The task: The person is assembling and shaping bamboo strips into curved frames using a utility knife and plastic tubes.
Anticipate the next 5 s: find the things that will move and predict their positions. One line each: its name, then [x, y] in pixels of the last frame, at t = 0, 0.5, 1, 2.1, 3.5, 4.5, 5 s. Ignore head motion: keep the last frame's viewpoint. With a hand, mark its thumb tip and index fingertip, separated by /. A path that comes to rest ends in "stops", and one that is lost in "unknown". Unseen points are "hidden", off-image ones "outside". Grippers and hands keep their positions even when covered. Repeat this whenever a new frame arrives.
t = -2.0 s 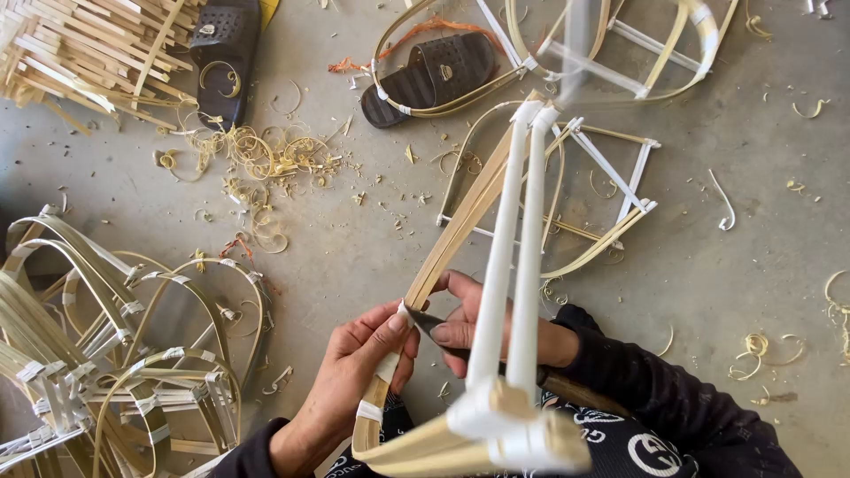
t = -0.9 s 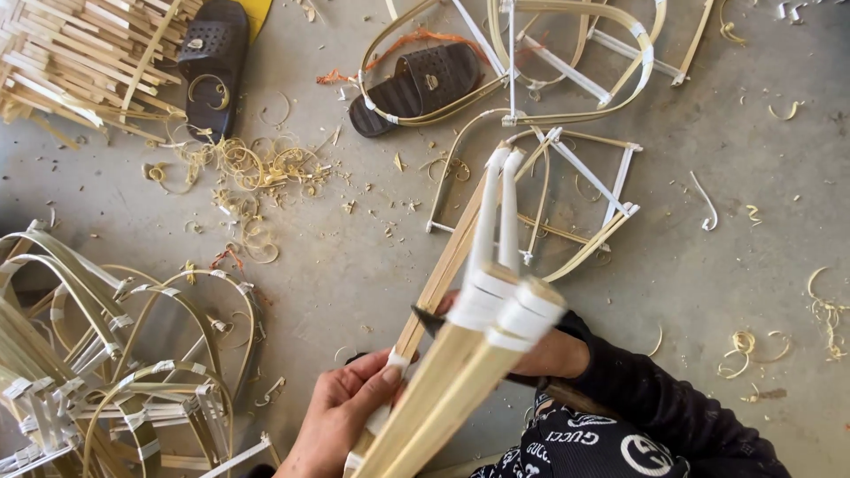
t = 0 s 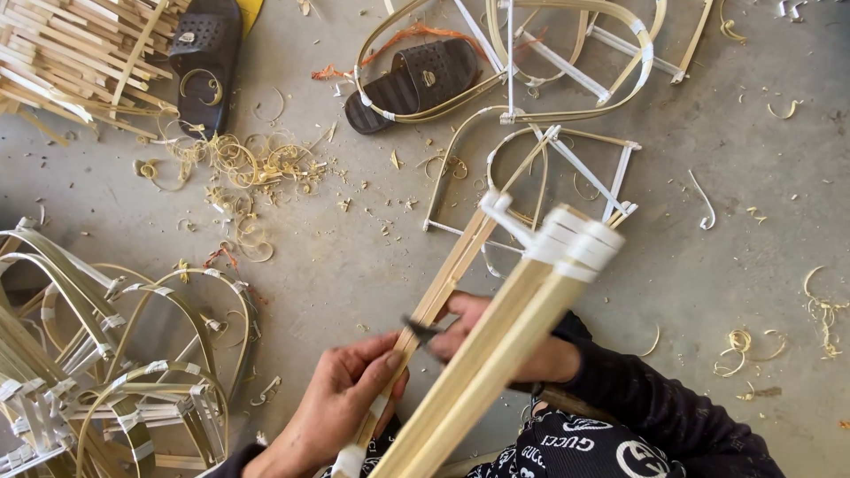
curved bamboo frame with white tube crossbars: [485, 339] [472, 327] [486, 371] [415, 331] [516, 328] [468, 358] [495, 365]
knife with dark blade and wooden handle: [518, 381] [511, 375] [503, 347] [535, 360] [482, 381] [536, 376] [482, 363]
left hand: [396, 358]/[420, 348] [385, 357]/[404, 341] [364, 388]/[377, 376] [368, 359]/[393, 350] [386, 355]/[411, 341] [372, 395]/[390, 393] [373, 380]/[391, 377]
right hand: [442, 348]/[433, 335] [432, 340]/[422, 299] [456, 311]/[449, 284] [456, 305]/[439, 304] [423, 352]/[401, 332] [447, 328]/[436, 309] [437, 329]/[422, 315]

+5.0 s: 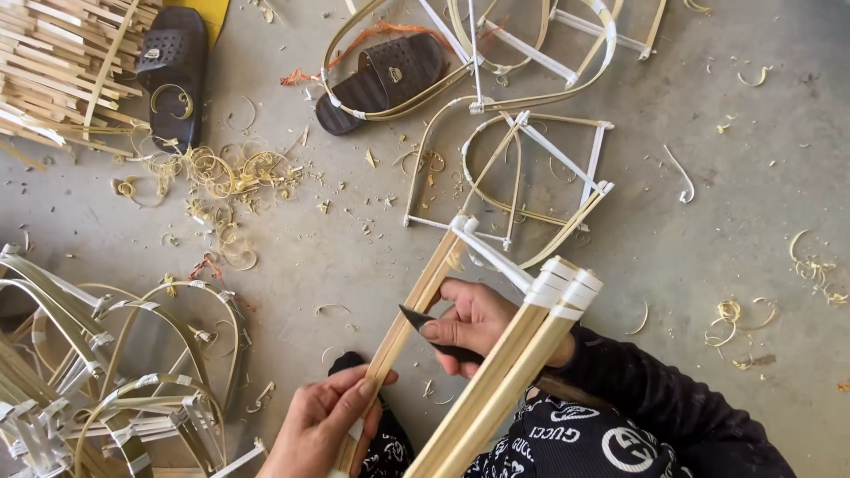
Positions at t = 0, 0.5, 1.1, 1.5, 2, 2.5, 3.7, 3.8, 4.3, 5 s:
curved bamboo frame with white tube crossbars: [491, 358] [489, 355] [476, 386] [423, 350] [438, 381] [420, 386] [225, 312] [219, 325] [345, 296] [360, 249]
knife with dark blade and wooden handle: [475, 357] [463, 366] [509, 358] [517, 385] [538, 384] [537, 382] [362, 231] [353, 230] [433, 333] [464, 328]
left hand: [369, 384]/[389, 380] [391, 351]/[407, 357] [348, 409]/[357, 390] [379, 367]/[401, 341] [348, 414]/[354, 397] [333, 424]/[340, 407] [312, 334]/[339, 325] [316, 334]/[340, 322] [312, 315]/[331, 300] [336, 315]/[354, 296]
right hand: [427, 327]/[413, 315] [418, 342]/[407, 319] [457, 315]/[439, 310] [426, 345]/[413, 355] [451, 335]/[425, 315] [453, 335]/[432, 330] [351, 250]/[318, 224] [335, 231]/[311, 202] [361, 284]/[342, 285] [399, 309]/[382, 290]

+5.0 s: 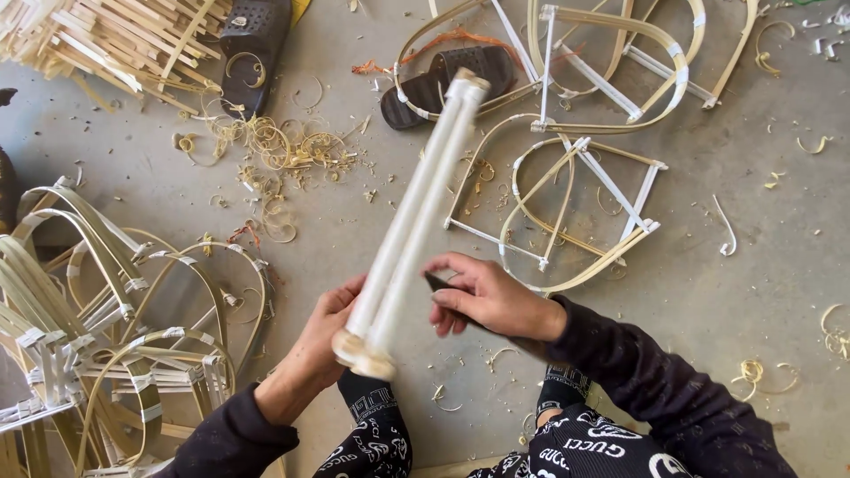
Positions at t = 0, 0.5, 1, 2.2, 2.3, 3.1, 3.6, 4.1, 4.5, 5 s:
curved bamboo frame with white tube crossbars: [405, 232] [444, 283] [443, 284] [451, 278] [443, 277] [413, 279] [400, 271] [460, 296] [430, 290] [371, 255]
knife with dark blade and wooden handle: [498, 325] [516, 357] [519, 359] [514, 362] [514, 364] [517, 367] [527, 358] [517, 368] [520, 367] [516, 352]
left hand: [372, 291]/[390, 277] [398, 287]/[412, 289] [398, 296]/[413, 295] [388, 295]/[405, 294] [391, 300]/[404, 301] [384, 321]/[400, 313] [383, 304]/[398, 302] [389, 310]/[407, 305] [378, 319]/[392, 305] [378, 309]/[381, 321]
right hand: [438, 295]/[421, 275] [427, 297]/[412, 272] [439, 294]/[414, 270] [420, 306]/[401, 279] [423, 302]/[405, 287] [428, 311]/[410, 317] [424, 300]/[407, 280] [413, 315]/[404, 283] [425, 340]/[425, 333] [414, 303]/[388, 298]

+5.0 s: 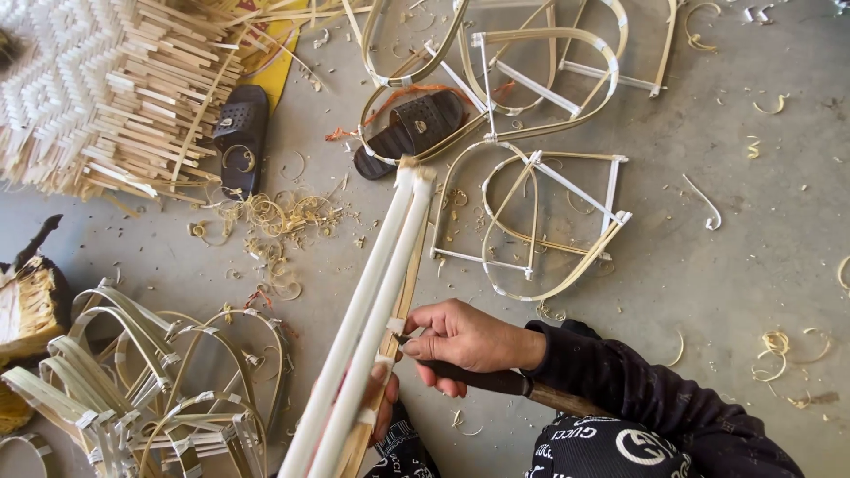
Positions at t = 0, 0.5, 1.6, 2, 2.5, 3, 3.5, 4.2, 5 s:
curved bamboo frame with white tube crossbars: [372, 312] [392, 325] [391, 344] [410, 325] [352, 332] [386, 323] [367, 329] [387, 322] [360, 286]
knife with dark blade and wooden handle: [515, 384] [522, 395] [519, 403] [521, 396] [518, 396] [520, 396] [519, 399] [523, 400] [428, 361]
left hand: [383, 360]/[390, 372] [380, 371]/[394, 365] [366, 403]/[377, 387] [382, 371]/[400, 362] [375, 378]/[394, 369] [377, 391]/[387, 375] [370, 398]/[382, 377] [372, 387]/[391, 376] [385, 360]/[407, 350]
right hand: [410, 350]/[391, 349] [412, 359]/[388, 336] [408, 375]/[405, 392] [404, 364]/[388, 372] [408, 362]/[389, 355] [408, 358]/[387, 352] [408, 365]/[389, 365] [414, 359]/[394, 359] [418, 385]/[394, 317]

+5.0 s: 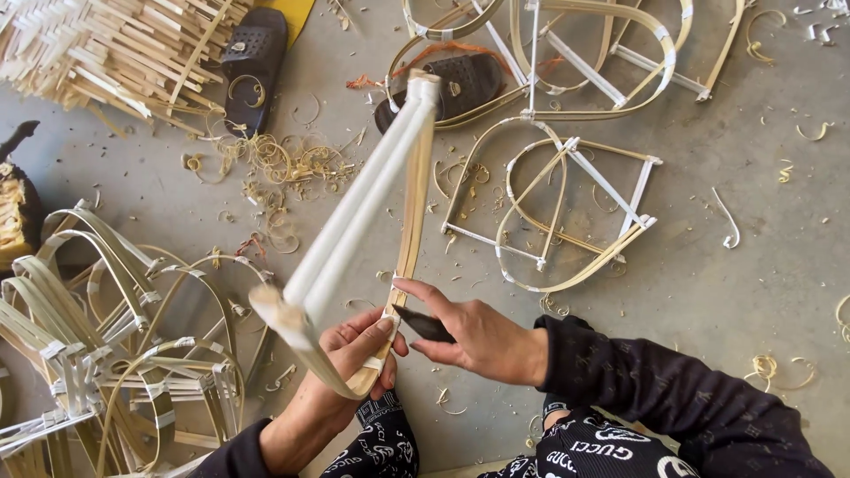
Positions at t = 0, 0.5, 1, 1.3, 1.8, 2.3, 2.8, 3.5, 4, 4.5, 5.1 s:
curved bamboo frame with white tube crossbars: [365, 239] [261, 223] [292, 315] [376, 324] [416, 364] [422, 374] [452, 355] [429, 370] [415, 366] [390, 356] [397, 345]
knife with dark blade and wooden handle: [432, 327] [491, 332] [443, 271] [546, 348] [558, 376] [545, 382] [541, 376] [536, 383] [545, 387] [475, 351] [447, 314]
left hand: [385, 320]/[407, 312] [370, 298]/[389, 301] [380, 303]/[400, 297] [381, 295]/[413, 317] [432, 306]/[451, 309] [427, 329]/[448, 327] [421, 314]/[441, 308] [403, 341]/[423, 329] [400, 344]/[415, 329] [400, 350]/[409, 336] [410, 321]/[419, 342]
right hand: [418, 350]/[400, 276] [419, 281]/[416, 225] [443, 269]/[426, 267] [466, 291]/[442, 266] [469, 317]/[441, 290] [462, 327]/[444, 323] [448, 321]/[429, 304] [445, 331]/[423, 338] [442, 334]/[429, 333] [450, 324]/[427, 306] [433, 332]/[428, 271]

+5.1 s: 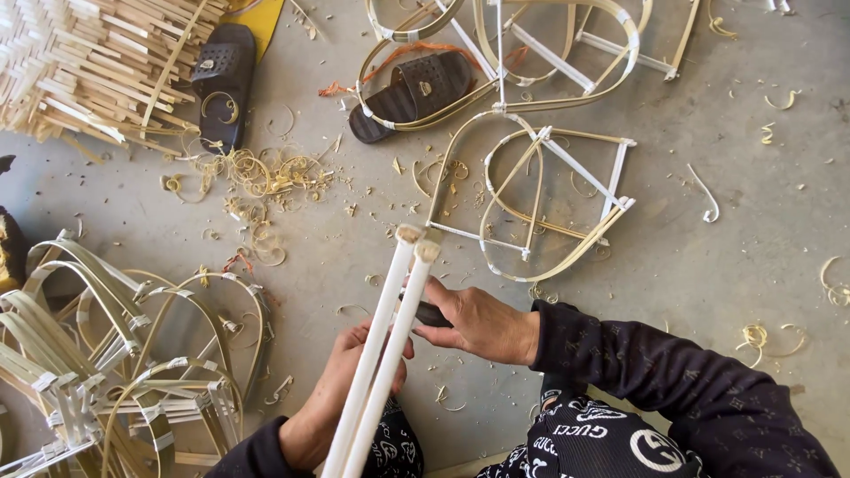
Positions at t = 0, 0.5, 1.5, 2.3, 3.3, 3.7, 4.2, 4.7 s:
curved bamboo frame with white tube crossbars: [385, 352] [249, 329] [428, 274] [558, 296] [587, 296] [554, 323] [558, 287] [550, 298]
knife with dark blade and wooden handle: [433, 316] [398, 271] [541, 309] [579, 379] [554, 367] [575, 344] [505, 350] [511, 345]
left hand: [397, 326]/[407, 347] [367, 316]/[380, 315] [364, 295]/[386, 278] [446, 260]/[473, 265] [441, 259]/[467, 252] [424, 300]/[451, 304] [444, 261]/[473, 261] [434, 266]/[459, 265]
right hand: [420, 336]/[410, 275] [398, 283]/[368, 274] [488, 234]/[467, 249] [478, 314]/[462, 268] [474, 317]/[457, 271] [528, 275]/[507, 265] [470, 319]/[458, 266] [472, 310]/[451, 267]

